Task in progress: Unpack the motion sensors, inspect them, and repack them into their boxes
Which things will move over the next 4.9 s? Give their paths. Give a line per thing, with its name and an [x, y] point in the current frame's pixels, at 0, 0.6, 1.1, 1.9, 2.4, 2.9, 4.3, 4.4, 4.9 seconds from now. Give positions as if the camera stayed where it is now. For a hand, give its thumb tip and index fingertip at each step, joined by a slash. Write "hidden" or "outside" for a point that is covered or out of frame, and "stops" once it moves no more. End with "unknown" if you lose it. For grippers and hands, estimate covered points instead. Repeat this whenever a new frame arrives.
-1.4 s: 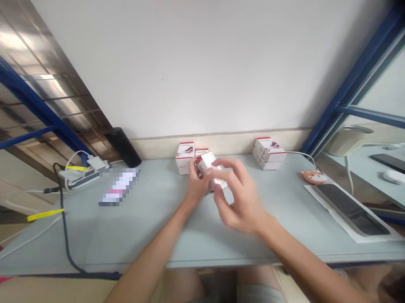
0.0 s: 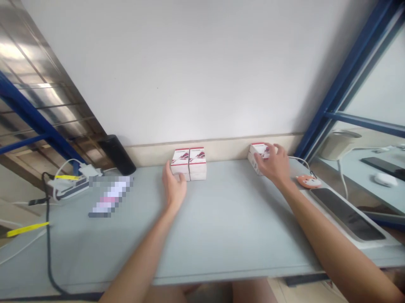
white and red sensor box: [263, 153] [238, 154] [217, 178] [231, 190] [221, 184] [218, 182] [216, 179] stops
left hand: [183, 173]/[172, 160] [214, 183]/[210, 172] [218, 186]/[205, 165] [220, 198]/[234, 193] [223, 191]/[220, 185] [222, 188]/[215, 186] [211, 186]/[220, 183] [212, 186]/[219, 182] [214, 185]/[218, 179]
right hand: [256, 153]/[264, 143] [244, 161]/[243, 153] [227, 179]/[224, 166] [229, 169]/[226, 172] [230, 181]/[226, 167] [239, 174]/[229, 172] [230, 177]/[225, 176] [230, 179]/[224, 177] [229, 181]/[226, 181]

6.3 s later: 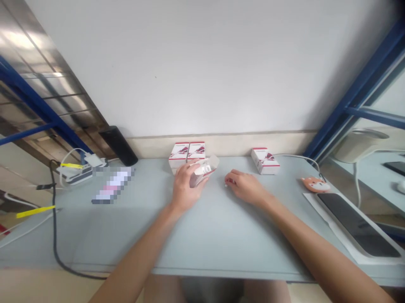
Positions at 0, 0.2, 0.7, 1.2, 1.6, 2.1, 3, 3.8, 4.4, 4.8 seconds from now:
white and red sensor box: [202, 172] [204, 174] [207, 179] [204, 178] [202, 174] [201, 174] [197, 172] [201, 175] [204, 176] [204, 176]
white mounting bracket plate: hidden hidden hidden [219, 172] [240, 169] [238, 180] [238, 181] [238, 175] [233, 179] [235, 179]
left hand: [205, 178]/[200, 166] [207, 179]/[206, 166] [211, 184]/[216, 177] [210, 183]/[212, 174] [206, 180]/[205, 170] [205, 179]/[201, 167] [200, 176]/[191, 162] [204, 179]/[198, 166] [207, 181]/[206, 172] [207, 181]/[205, 170]
right hand: [229, 182]/[227, 184] [231, 177]/[225, 176] [223, 179]/[215, 176] [222, 176]/[224, 173] [238, 169]/[238, 170] [237, 178]/[237, 178] [236, 181]/[233, 178] [238, 173]/[233, 169] [234, 178]/[229, 178] [237, 170]/[229, 166]

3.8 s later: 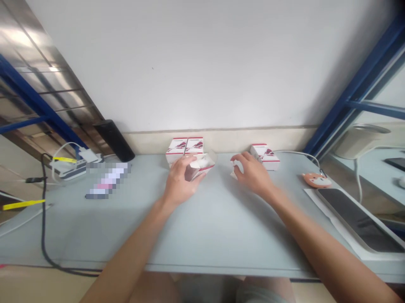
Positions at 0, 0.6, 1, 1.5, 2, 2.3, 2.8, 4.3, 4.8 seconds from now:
white and red sensor box: [199, 168] [202, 169] [202, 169] [208, 177] [206, 178] [207, 175] [208, 170] [195, 171] [195, 171]
white motion sensor: hidden hidden hidden hidden hidden hidden [225, 162] [221, 183] [221, 185]
clear plastic bag: hidden hidden hidden hidden hidden hidden [229, 159] [223, 170] [248, 153]
left hand: [202, 173]/[196, 159] [205, 175]/[204, 164] [205, 175]/[203, 163] [208, 182]/[220, 179] [212, 183]/[215, 171] [213, 182]/[208, 165] [214, 178]/[209, 164] [218, 184]/[223, 174] [221, 188]/[225, 178]
right hand: [237, 168]/[232, 164] [233, 173]/[228, 174] [236, 163]/[228, 160] [223, 168]/[221, 166] [219, 173]/[218, 170] [222, 171]/[220, 169] [239, 154]/[237, 154] [232, 156]/[232, 165] [267, 138]/[265, 144]

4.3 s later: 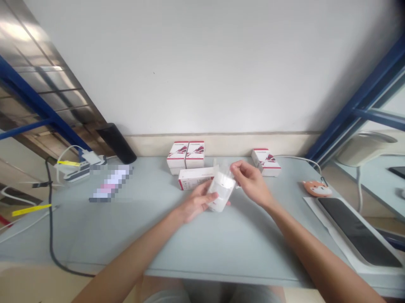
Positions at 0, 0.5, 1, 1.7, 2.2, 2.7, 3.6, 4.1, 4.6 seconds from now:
white motion sensor: [221, 192] [222, 194] [220, 192] [220, 186] [218, 188] [217, 192] [214, 195] [215, 190] [214, 187]
clear plastic bag: [223, 180] [248, 163] [236, 165] stops
left hand: [219, 194]/[223, 182] [222, 198]/[226, 186] [214, 184]/[221, 180] [213, 180]/[225, 181] [210, 181]/[224, 190] [209, 184]/[222, 194] [206, 186]/[220, 197] [206, 181]/[217, 192] [206, 180]/[214, 190]
right hand: [232, 166]/[232, 174] [268, 148]/[266, 152] [247, 160]/[244, 156] [234, 163]/[230, 177] [239, 160]/[233, 174] [258, 150]/[251, 162] [284, 148]/[278, 162] [292, 149]/[284, 165] [290, 151]/[290, 168]

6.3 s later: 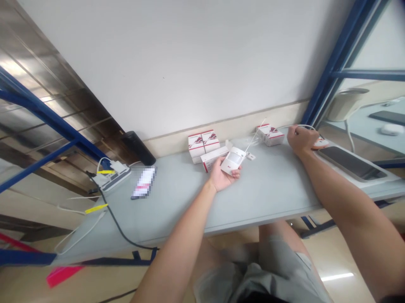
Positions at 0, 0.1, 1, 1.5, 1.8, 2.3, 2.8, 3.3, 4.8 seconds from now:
left hand: [228, 158]/[237, 159] [229, 158]/[238, 159] [227, 157]/[239, 160] [225, 157]/[238, 161] [225, 159]/[237, 161] [226, 158]/[236, 160] [225, 157]/[234, 159] [224, 157]/[233, 158] [224, 155]/[227, 148]
right hand: [295, 127]/[297, 134] [294, 127]/[296, 135] [253, 137]/[246, 146] [244, 146]/[232, 146] [244, 147]/[231, 146] [257, 142]/[252, 139] [261, 132]/[258, 131] [257, 131]/[255, 132] [259, 130]/[253, 130]

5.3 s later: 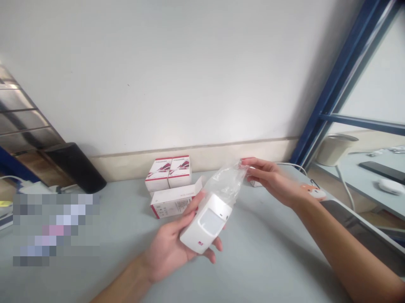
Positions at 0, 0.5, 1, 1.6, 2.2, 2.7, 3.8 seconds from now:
white motion sensor: [206, 224] [202, 218] [200, 218] [202, 217] [207, 219] [200, 216] [214, 208]
clear plastic bag: [225, 185] [217, 179] [224, 171] [219, 191] [222, 190] [213, 186] [213, 188]
left hand: [194, 212]/[199, 192] [192, 208]/[199, 189] [192, 206]/[203, 193] [193, 207]/[204, 194] [200, 212]/[203, 190] [194, 206]/[207, 198] [206, 217]/[208, 199]
right hand: [246, 170]/[240, 168] [232, 180]/[228, 169] [226, 188]/[229, 162] [221, 193]/[214, 192] [224, 195]/[216, 195] [226, 199]/[218, 198] [218, 216]/[216, 204]

